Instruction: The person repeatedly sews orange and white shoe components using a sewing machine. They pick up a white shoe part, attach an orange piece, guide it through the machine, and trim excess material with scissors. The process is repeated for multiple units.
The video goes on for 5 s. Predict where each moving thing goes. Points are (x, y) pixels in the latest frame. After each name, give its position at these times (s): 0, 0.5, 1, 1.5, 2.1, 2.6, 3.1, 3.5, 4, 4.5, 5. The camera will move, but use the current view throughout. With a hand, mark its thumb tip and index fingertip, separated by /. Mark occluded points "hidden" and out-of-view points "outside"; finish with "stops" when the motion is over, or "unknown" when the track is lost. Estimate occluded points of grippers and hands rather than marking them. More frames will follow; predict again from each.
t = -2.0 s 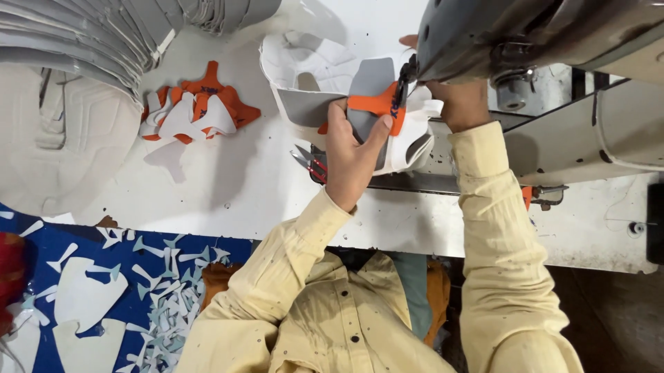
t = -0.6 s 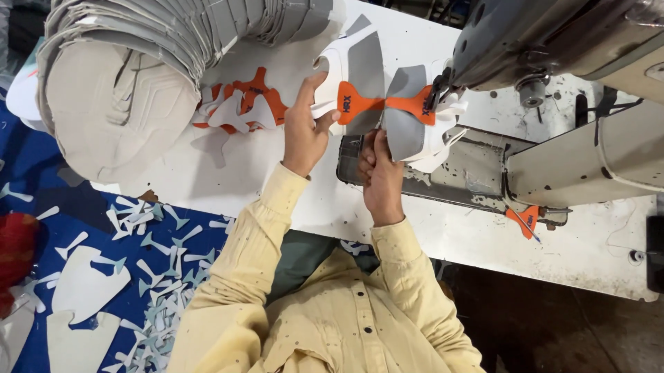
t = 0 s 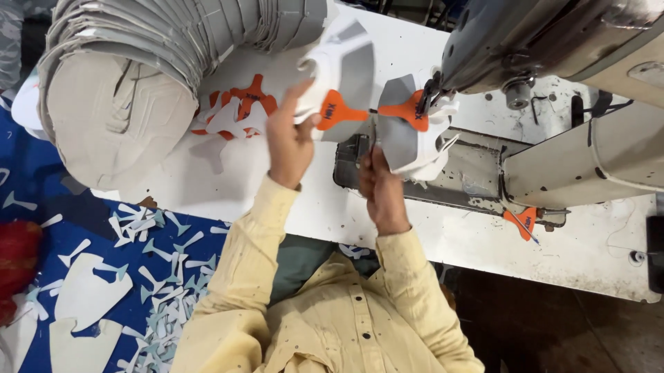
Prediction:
grey and white shoe upper with orange tab: (413, 124) (422, 128) (424, 125) (427, 118) (420, 114) (424, 119) (428, 116) (431, 111) (430, 117) (430, 109) (439, 96)
red thread snips: (372, 140) (390, 137) stops
left hand: (326, 113)/(319, 84) (387, 100)/(396, 116) (426, 117)/(420, 108) (424, 106)/(422, 103) (421, 99)/(409, 90) (418, 101)/(406, 96) (379, 114)/(386, 100) (391, 149)/(405, 116) (419, 168)/(424, 132) (421, 156)/(427, 117) (405, 135)/(419, 106)
right hand: (378, 147)/(368, 160) (434, 188)/(437, 190) (414, 170)/(435, 156) (416, 168)/(425, 150) (438, 151)/(443, 131) (446, 147)/(449, 126) (441, 148)/(452, 124) (460, 134)/(443, 121) (462, 113)/(454, 105) (469, 113)/(455, 100) (464, 113)/(458, 104)

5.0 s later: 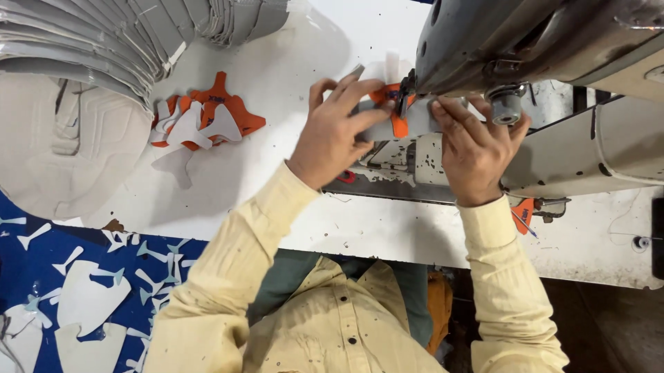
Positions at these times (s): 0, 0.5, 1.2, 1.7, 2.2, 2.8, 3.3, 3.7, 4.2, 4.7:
grey and white shoe upper with orange tab: (399, 112) (404, 85) (399, 124) stops
grey and white shoe upper: hidden hidden (84, 151) (199, 183) (346, 173) (356, 172) (352, 170) (352, 169) (348, 170) (342, 172)
left hand: (376, 143)/(388, 112) (375, 113)/(387, 101) (91, 205)/(33, 221) (113, 213)/(92, 209) (375, 219)/(369, 188) (381, 210)/(366, 171) (377, 213)/(367, 211) (376, 212)/(361, 215) (371, 208)/(348, 208) (214, 146)/(181, 136)
right hand: (442, 114)/(433, 105) (620, 195)/outside (459, 250)/(450, 238) (373, 254)/(361, 233) (394, 226)/(408, 199) (411, 213)/(406, 199) (415, 213)/(400, 199) (403, 215)/(396, 201) (394, 216)/(394, 205) (386, 210)/(391, 198)

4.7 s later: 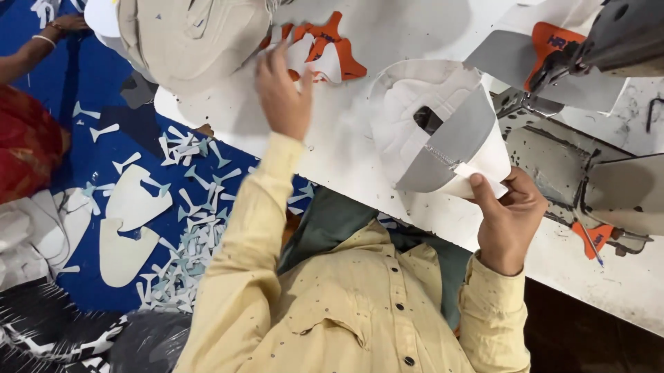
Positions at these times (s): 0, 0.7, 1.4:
orange HRX heel tab: hidden (441, 163) (405, 170)
left hand: (315, 72)/(291, 51) (438, 185)/(430, 170) (403, 171)/(399, 148)

